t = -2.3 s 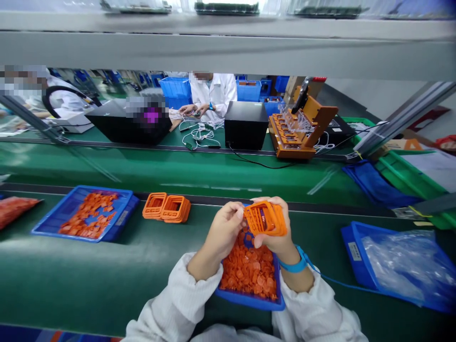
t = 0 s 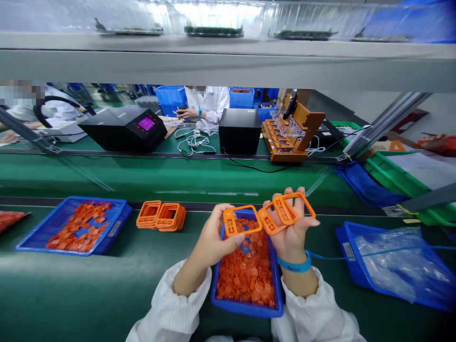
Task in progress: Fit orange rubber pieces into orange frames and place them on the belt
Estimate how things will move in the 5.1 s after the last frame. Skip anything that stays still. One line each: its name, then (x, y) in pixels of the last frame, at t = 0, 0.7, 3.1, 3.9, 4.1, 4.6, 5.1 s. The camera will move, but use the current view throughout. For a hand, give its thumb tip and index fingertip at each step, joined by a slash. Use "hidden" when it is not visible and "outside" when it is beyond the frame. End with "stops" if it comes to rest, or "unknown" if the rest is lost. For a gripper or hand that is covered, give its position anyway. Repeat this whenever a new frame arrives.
bunch of orange plastic frames: (284, 212) (268, 223) (284, 217) (277, 218) (267, 218) (259, 223) (256, 225)
left hand: (245, 234)/(235, 211) (268, 250)/(250, 219) unknown
right hand: (315, 222)/(296, 191) (292, 233)/(280, 197) (313, 231)/(291, 190) (280, 248)/(280, 200) (264, 253)/(272, 203) (250, 254)/(261, 209) (243, 254)/(259, 213)

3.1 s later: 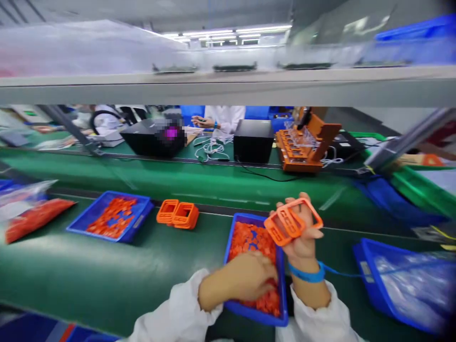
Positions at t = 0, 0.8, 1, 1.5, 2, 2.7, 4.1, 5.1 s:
bunch of orange plastic frames: (291, 220) (283, 221) (274, 221) (266, 225) (264, 227) (259, 230) (278, 218) (282, 222)
right hand: (317, 234)/(300, 196) (285, 247)/(288, 205) (270, 252)/(280, 207) (257, 252)/(269, 212) (250, 251)/(267, 216) (256, 261)/(266, 211) (304, 232)/(300, 203) (289, 238)/(297, 205)

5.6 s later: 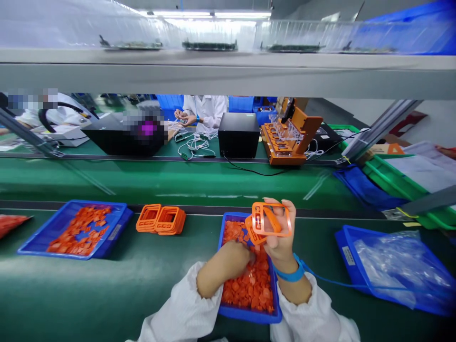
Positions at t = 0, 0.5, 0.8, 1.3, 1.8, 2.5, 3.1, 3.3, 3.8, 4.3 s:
bunch of orange plastic frames: (268, 222) (267, 219) (254, 224) (243, 229) (240, 234) (249, 236) (254, 229) (254, 229) (249, 232) (239, 237)
left hand: (247, 269)/(250, 266) (244, 250)/(246, 252) (230, 229)/(228, 228) (230, 220)/(231, 222) (233, 226)/(232, 229) (251, 272)/(243, 219) (256, 258)/(242, 220) (258, 253)/(243, 223) (263, 267)/(255, 235) (239, 249)/(254, 245)
right hand: (271, 245)/(281, 203) (270, 241)/(276, 199) (257, 257)/(257, 203) (238, 262)/(242, 212) (237, 271)/(233, 221) (258, 279)/(261, 215) (288, 231)/(278, 200) (288, 228)/(270, 201) (259, 213)/(251, 205) (247, 212)/(236, 212)

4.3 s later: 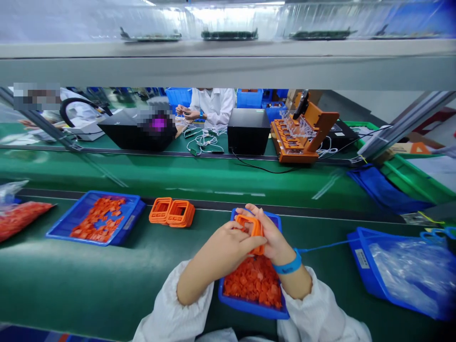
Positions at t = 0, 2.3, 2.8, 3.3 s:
bunch of orange plastic frames: (250, 233) outside outside outside
left hand: (249, 245)/(264, 242) (10, 264)/(18, 243) (164, 228)/(178, 195) (178, 225)/(194, 203)

